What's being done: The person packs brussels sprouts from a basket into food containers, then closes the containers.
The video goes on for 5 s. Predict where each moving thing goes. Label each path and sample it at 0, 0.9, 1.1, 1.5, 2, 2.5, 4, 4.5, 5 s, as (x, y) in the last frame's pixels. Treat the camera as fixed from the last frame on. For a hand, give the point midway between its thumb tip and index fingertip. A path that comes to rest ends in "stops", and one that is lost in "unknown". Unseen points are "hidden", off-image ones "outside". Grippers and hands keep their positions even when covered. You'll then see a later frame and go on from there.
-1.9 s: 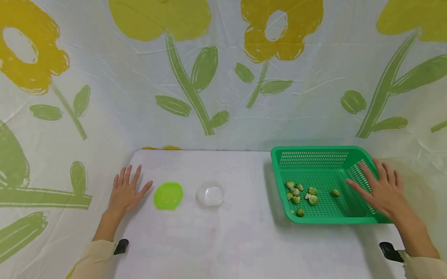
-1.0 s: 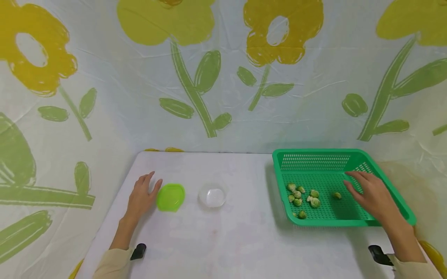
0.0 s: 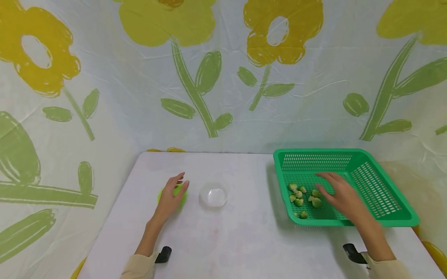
small pale brussels sprout: (298, 195) (298, 195) (298, 195) (298, 195) (298, 194) (298, 194) (295, 176) (289, 171) (274, 171)
left hand: (187, 180) (207, 189) (210, 191) stops
right hand: (318, 182) (298, 190) (297, 191) (295, 194) (299, 197) (296, 197) (297, 179) (292, 174) (276, 173)

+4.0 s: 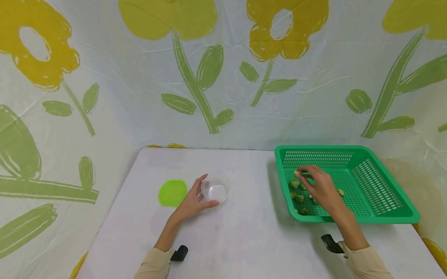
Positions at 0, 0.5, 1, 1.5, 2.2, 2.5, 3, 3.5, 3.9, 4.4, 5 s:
small pale brussels sprout: (297, 173) (290, 168) (275, 168) (254, 171) (228, 180) (218, 183) (213, 187) (210, 190) (209, 193) stops
right hand: (299, 176) (293, 171) (277, 170) (257, 173) (229, 181) (220, 183) (213, 188) (210, 191) (208, 193) (207, 192) (213, 190)

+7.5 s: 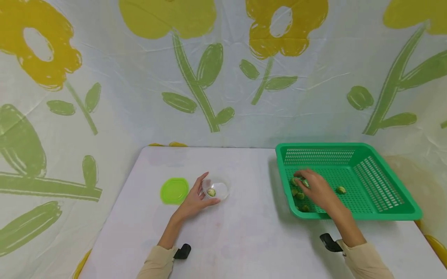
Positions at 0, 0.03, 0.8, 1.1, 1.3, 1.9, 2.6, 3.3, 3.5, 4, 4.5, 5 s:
round green brussels sprout: (300, 196) (300, 196) (301, 195) (301, 194) (301, 190) (299, 170) (280, 163) (254, 165) (249, 166) (237, 169) (225, 175) (217, 182)
right hand: (296, 180) (296, 181) (299, 196) (300, 196) (300, 192) (299, 173) (282, 164) (255, 167) (250, 167) (236, 170) (224, 176) (216, 183)

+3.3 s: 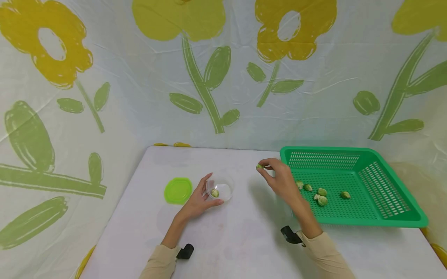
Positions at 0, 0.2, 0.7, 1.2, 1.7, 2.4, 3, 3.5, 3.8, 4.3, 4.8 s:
round green brussels sprout: (259, 167) (253, 168) (241, 171) (230, 176) (221, 183) (218, 186) stops
right hand: (260, 169) (254, 169) (241, 172) (229, 177) (220, 184) (216, 187) (215, 187) (216, 186) (219, 185) (230, 179) (245, 175)

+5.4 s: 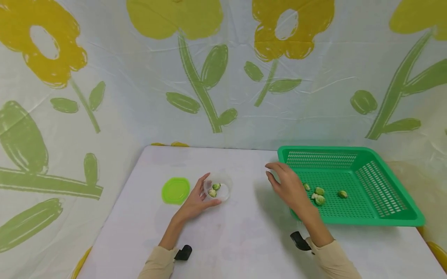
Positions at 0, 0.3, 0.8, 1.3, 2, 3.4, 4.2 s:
leafy green brussels sprout: (319, 191) (319, 191) (319, 191) (319, 191) (319, 191) (323, 186) (321, 175)
right hand: (268, 172) (280, 172) (295, 177) (307, 184) (316, 194) (322, 189) (316, 177)

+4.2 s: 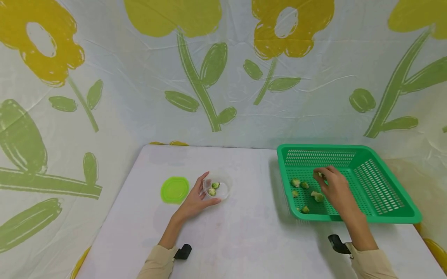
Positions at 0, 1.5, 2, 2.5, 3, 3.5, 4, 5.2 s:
leafy green brussels sprout: (320, 174) (274, 165) (257, 166) (243, 169) (230, 175) (221, 181) (218, 187) (219, 190)
right hand: (315, 176) (273, 169) (257, 170) (243, 172) (229, 178) (221, 184) (217, 188) (218, 191)

